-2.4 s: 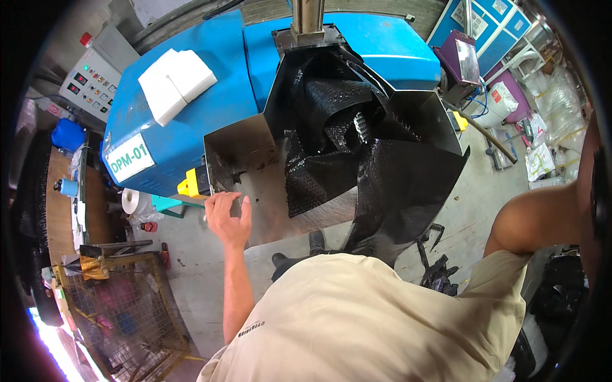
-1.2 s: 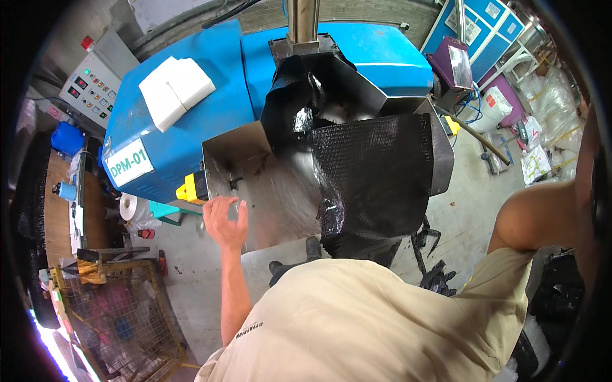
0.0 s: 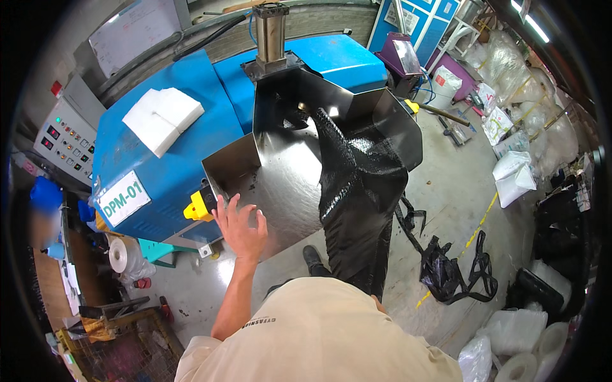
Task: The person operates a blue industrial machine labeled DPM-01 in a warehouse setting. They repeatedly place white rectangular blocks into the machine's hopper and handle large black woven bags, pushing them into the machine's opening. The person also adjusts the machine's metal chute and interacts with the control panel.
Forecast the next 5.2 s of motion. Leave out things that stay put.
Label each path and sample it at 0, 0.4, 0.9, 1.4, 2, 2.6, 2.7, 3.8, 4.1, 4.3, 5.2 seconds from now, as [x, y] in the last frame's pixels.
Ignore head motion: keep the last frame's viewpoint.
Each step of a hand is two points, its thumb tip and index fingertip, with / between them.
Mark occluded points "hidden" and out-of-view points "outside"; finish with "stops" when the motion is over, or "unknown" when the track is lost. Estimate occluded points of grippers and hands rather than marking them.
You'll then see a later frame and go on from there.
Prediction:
left hand: [255, 212]/[253, 209] [261, 213]/[260, 210] [264, 213]/[254, 210] [258, 204]/[252, 201] [254, 201]/[250, 197] [253, 197]/[249, 195] [253, 198]/[249, 195] [254, 198]/[251, 194] [253, 199]/[250, 195] [253, 199]/[250, 196] [251, 196]/[246, 192]
right hand: [361, 296]/[361, 298] [351, 310]/[349, 312] [338, 338]/[339, 339] [344, 349]/[343, 350] [339, 368]/[339, 368] [341, 367]/[340, 368] [341, 367]/[340, 368] [340, 368]/[341, 367] [340, 368]/[340, 366] [340, 368]/[340, 368] [339, 366]/[334, 370]

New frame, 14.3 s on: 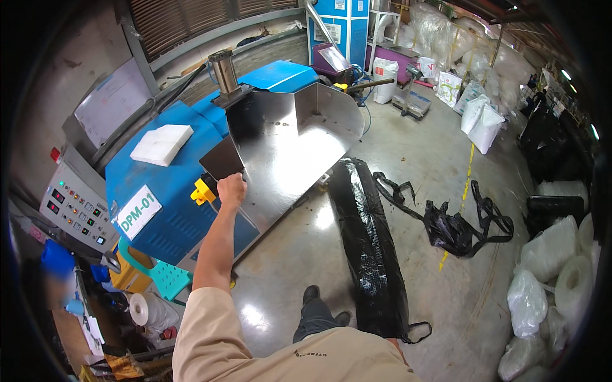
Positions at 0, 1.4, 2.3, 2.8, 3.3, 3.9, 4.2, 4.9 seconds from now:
right hand: [375, 344]/[376, 342] [370, 298]/[369, 296] [370, 253]/[367, 252] [373, 242]/[372, 244] stops

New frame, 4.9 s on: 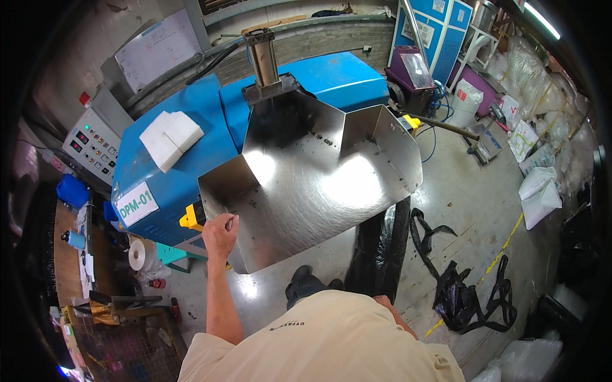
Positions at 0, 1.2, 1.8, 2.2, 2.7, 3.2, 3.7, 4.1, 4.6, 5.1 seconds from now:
white foam block: [170, 138] [170, 138] [170, 138] [170, 138] [170, 138] [170, 138] [214, 113] [303, 137] [284, 145] [280, 139]
left hand: [235, 219]/[232, 221] [235, 219]/[232, 221] [235, 219]/[232, 221] [235, 219]/[232, 221] [231, 213]/[229, 214] [165, 161]/[166, 167] [201, 165]/[200, 161] [279, 201]/[277, 196] [224, 254]/[215, 252] [230, 244]/[209, 246]
right hand: [370, 304]/[367, 302] [369, 304]/[367, 302] [368, 302]/[367, 302] [368, 303]/[367, 302] [361, 300]/[361, 298] [356, 291]/[352, 286] [331, 221]/[331, 214] [322, 169]/[332, 160] [306, 171]/[303, 146] [300, 159]/[291, 138]

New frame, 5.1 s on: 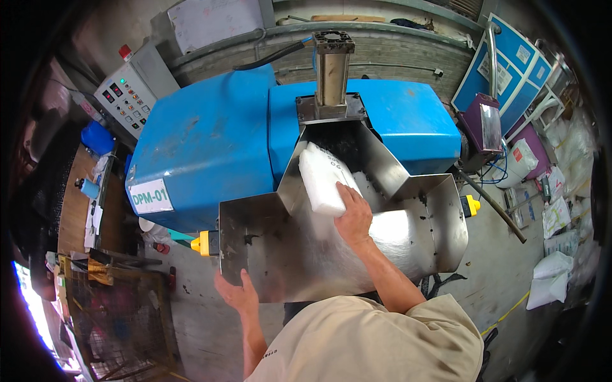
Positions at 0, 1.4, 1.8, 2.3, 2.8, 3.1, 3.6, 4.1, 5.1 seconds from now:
white foam block: [327, 180] [344, 154] [422, 220] [415, 226] [343, 191] [337, 170] [369, 169] [363, 244] [345, 156]
left hand: [241, 273]/[219, 270] [229, 266]/[222, 265] stops
right hand: [342, 208]/[340, 183] [362, 172]/[365, 149] [439, 245]/[448, 227] [431, 251]/[439, 230] [360, 211]/[355, 187] [350, 184]/[347, 161] [389, 180]/[393, 166] [400, 246]/[389, 246] [366, 170]/[368, 150]

